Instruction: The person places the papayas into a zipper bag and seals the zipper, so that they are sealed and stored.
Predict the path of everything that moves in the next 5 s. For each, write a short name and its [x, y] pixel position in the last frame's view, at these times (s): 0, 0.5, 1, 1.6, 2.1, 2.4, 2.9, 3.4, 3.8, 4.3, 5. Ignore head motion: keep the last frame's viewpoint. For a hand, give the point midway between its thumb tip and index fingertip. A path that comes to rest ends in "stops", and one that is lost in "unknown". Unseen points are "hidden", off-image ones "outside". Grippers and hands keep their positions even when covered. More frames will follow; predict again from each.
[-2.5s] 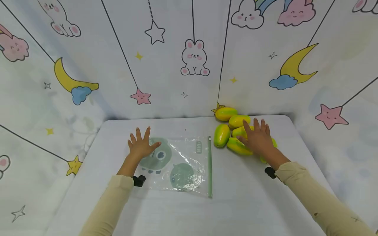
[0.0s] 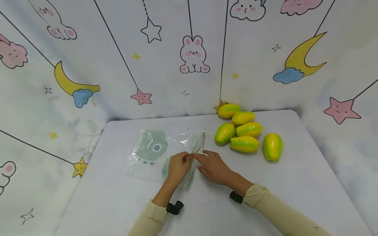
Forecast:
clear zipper bag with green print: [165, 158] [165, 155] [170, 153] [169, 152] [164, 152] [165, 153] [174, 156] [172, 153] [172, 152] [177, 152] [179, 155]
left hand: [193, 158] [191, 151] [193, 158] [185, 155] [186, 150] [186, 153] [197, 166] [194, 161] [196, 166] [201, 170] [197, 176]
right hand: [195, 162] [198, 161] [197, 173] [194, 171] [193, 178] [195, 174] [202, 164] [196, 166] [194, 167] [199, 171] [197, 177]

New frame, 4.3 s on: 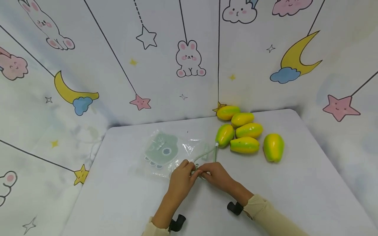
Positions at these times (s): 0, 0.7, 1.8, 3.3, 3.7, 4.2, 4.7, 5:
clear zipper bag with green print: [176, 156] [177, 158] [171, 158] [172, 156] [172, 156] [173, 155] [169, 160] [167, 162]
yellow-green papaya: [245, 146] [245, 146] [243, 148] [227, 149] [217, 153] [206, 157] [205, 159] [201, 159]
left hand: [200, 173] [196, 179] [188, 176] [189, 169] [193, 168] [193, 167] [197, 171] [197, 170]
right hand: [198, 174] [196, 181] [246, 148] [234, 142] [224, 145] [213, 149] [210, 150] [205, 151]

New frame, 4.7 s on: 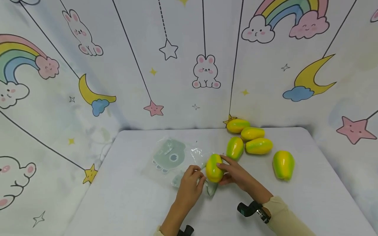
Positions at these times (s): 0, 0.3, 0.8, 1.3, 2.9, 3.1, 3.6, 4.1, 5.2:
yellow-green papaya: [214, 168] [210, 167] [208, 173] [197, 167] [167, 153] [166, 155] [169, 152] stops
left hand: [207, 179] [206, 179] [208, 182] [213, 186] [219, 197] [219, 196] [220, 194] [219, 189] [219, 190]
right hand: [220, 160] [215, 160] [210, 168] [202, 162] [181, 156] [182, 159] [205, 169] [231, 166] [286, 167]

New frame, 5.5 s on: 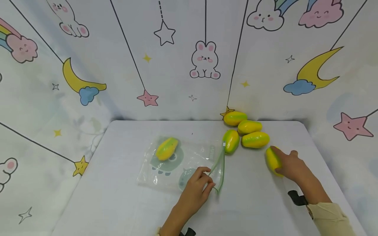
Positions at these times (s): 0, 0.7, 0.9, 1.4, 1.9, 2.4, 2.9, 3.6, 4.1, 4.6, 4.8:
yellow-green papaya: [275, 161] [277, 163] [272, 162] [265, 160] [249, 166] [229, 169] [220, 171] [216, 172] [209, 168] [199, 167] [195, 169]
left hand: [215, 187] [214, 186] [213, 185] [210, 182] [211, 181] [211, 182] [213, 183] [214, 186] [218, 190] [220, 191] [220, 193]
right hand: [277, 160] [278, 161] [275, 160] [269, 158] [253, 162] [235, 164] [227, 166] [221, 165] [215, 167] [206, 163] [202, 168]

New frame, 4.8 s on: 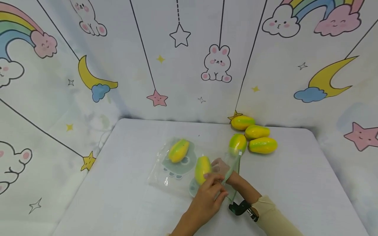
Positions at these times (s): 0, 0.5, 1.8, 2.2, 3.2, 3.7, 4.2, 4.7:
clear zipper bag with green print: [194, 168] [193, 169] [193, 169] [193, 169] [189, 169] [188, 170] [184, 166] [183, 166]
yellow-green papaya: [203, 170] [192, 175] [168, 172] [162, 173] stops
yellow-green papaya: [263, 146] [263, 146] [263, 146] [263, 146] [266, 148] [270, 148] stops
left hand: [229, 196] [228, 196] [228, 198] [223, 193] [216, 188] [214, 187] [209, 181] [207, 182]
right hand: [209, 170] [201, 173] [183, 183] unknown

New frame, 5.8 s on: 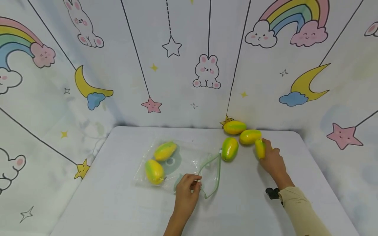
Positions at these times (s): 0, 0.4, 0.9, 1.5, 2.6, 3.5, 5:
yellow-green papaya: [263, 149] [263, 150] [263, 149] [266, 150] [250, 152] [234, 159] [212, 174]
right hand: [265, 149] [266, 150] [265, 150] [268, 151] [252, 148] [236, 154] [211, 167]

